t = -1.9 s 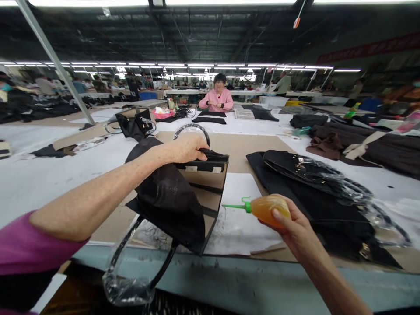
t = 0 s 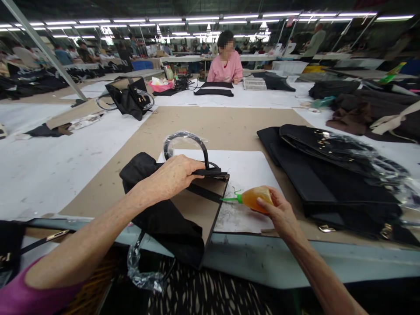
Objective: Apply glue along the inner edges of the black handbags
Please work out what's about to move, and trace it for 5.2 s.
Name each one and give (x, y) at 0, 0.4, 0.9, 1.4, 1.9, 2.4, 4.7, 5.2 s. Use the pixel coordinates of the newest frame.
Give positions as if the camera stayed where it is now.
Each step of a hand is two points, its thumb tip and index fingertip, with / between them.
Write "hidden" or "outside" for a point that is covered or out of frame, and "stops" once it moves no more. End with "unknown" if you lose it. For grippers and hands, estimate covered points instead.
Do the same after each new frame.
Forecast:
amber glue bottle with green nozzle: (256, 199) (254, 211) (250, 231) (249, 251) (257, 253) (255, 264) hidden hidden
black handbag with plastic-wrapped handles: (177, 208) (177, 207) (178, 209) (179, 209) (179, 208) (178, 210) (181, 155) (182, 175)
left hand: (200, 175)/(204, 179) (200, 177)/(201, 180) (201, 177)/(203, 178) (202, 177)/(203, 177) (203, 176)/(205, 175) (202, 176)/(203, 175) (223, 174)/(220, 177) unknown
right hand: (259, 198)/(260, 189) (257, 210)/(257, 200) (253, 233)/(252, 218) (253, 255)/(251, 234) (260, 250)/(256, 237) (259, 265)/(258, 245) unknown

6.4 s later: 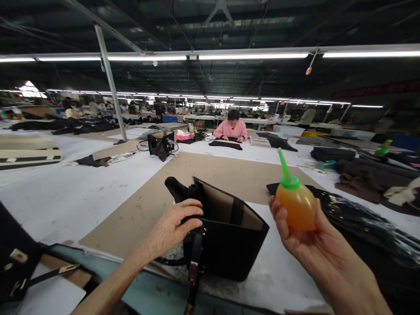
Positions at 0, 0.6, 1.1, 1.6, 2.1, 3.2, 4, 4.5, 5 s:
amber glue bottle with green nozzle: (297, 205) (258, 187) (259, 187) (259, 186) (259, 188) (264, 191) (310, 222) (316, 211) (292, 205)
black handbag with plastic-wrapped handles: (220, 234) (218, 235) (217, 234) (216, 233) (214, 230) (215, 241) (215, 236) (201, 230) (200, 235)
left hand: (201, 220)/(204, 221) (211, 199)/(195, 193) unknown
right hand: (307, 207)/(286, 193) (268, 182)/(263, 179) (272, 184)/(259, 181) (266, 178)/(262, 178) (265, 184)/(259, 178) (273, 190)/(263, 183) (311, 218)/(305, 208) (325, 210)/(318, 198) (294, 210)/(299, 193)

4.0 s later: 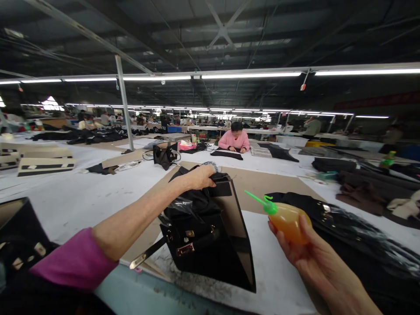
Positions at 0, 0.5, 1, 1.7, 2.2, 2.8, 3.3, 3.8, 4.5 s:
amber glue bottle with green nozzle: (289, 222) (293, 212) (274, 208) (269, 210) (274, 208) (270, 218) (267, 240) (262, 262) (256, 245)
black handbag with plastic-wrapped handles: (207, 234) (195, 229) (195, 235) (196, 235) (196, 235) (198, 233) (197, 233) (198, 230) (195, 195)
left hand: (214, 186)/(213, 184) (218, 196)/(218, 194) (216, 200)/(218, 199) (218, 202)/(219, 199) (217, 202)/(219, 200) (218, 203)/(220, 202) (217, 204)/(219, 202) (217, 204)/(219, 201) (209, 187)/(211, 189)
right hand: (288, 218)/(285, 211) (298, 211)/(296, 202) (275, 211)/(281, 197) (270, 213)/(275, 200) (274, 210)/(282, 198) (272, 221)/(277, 209) (267, 243)/(272, 228) (261, 266)/(264, 249) (258, 244)/(259, 236)

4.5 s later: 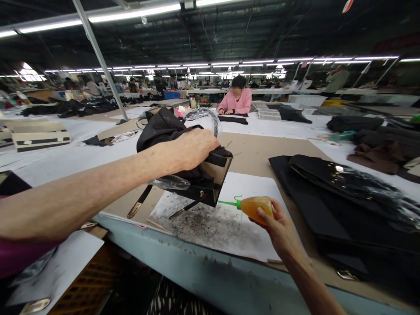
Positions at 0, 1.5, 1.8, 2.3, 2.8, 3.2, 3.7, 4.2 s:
amber glue bottle with green nozzle: (257, 209) (241, 204) (242, 206) (240, 210) (238, 222) (240, 234) (242, 233) (246, 238)
black handbag with plastic-wrapped handles: (187, 162) (174, 195) (174, 197) (173, 199) (172, 201) (172, 203) (172, 202) (172, 199)
left hand: (204, 153)/(206, 154) (190, 194)/(196, 190) (189, 196)/(195, 192) (189, 198)/(195, 194) (190, 198)/(196, 194) (191, 200)/(196, 195) (191, 200)/(196, 195) (192, 196)/(195, 191)
right hand: (259, 208)/(261, 200) (241, 200)/(243, 196) (242, 201)/(242, 200) (240, 206)/(239, 203) (239, 217)/(237, 214) (242, 228)/(238, 223) (244, 226)/(239, 222) (248, 235)/(247, 225)

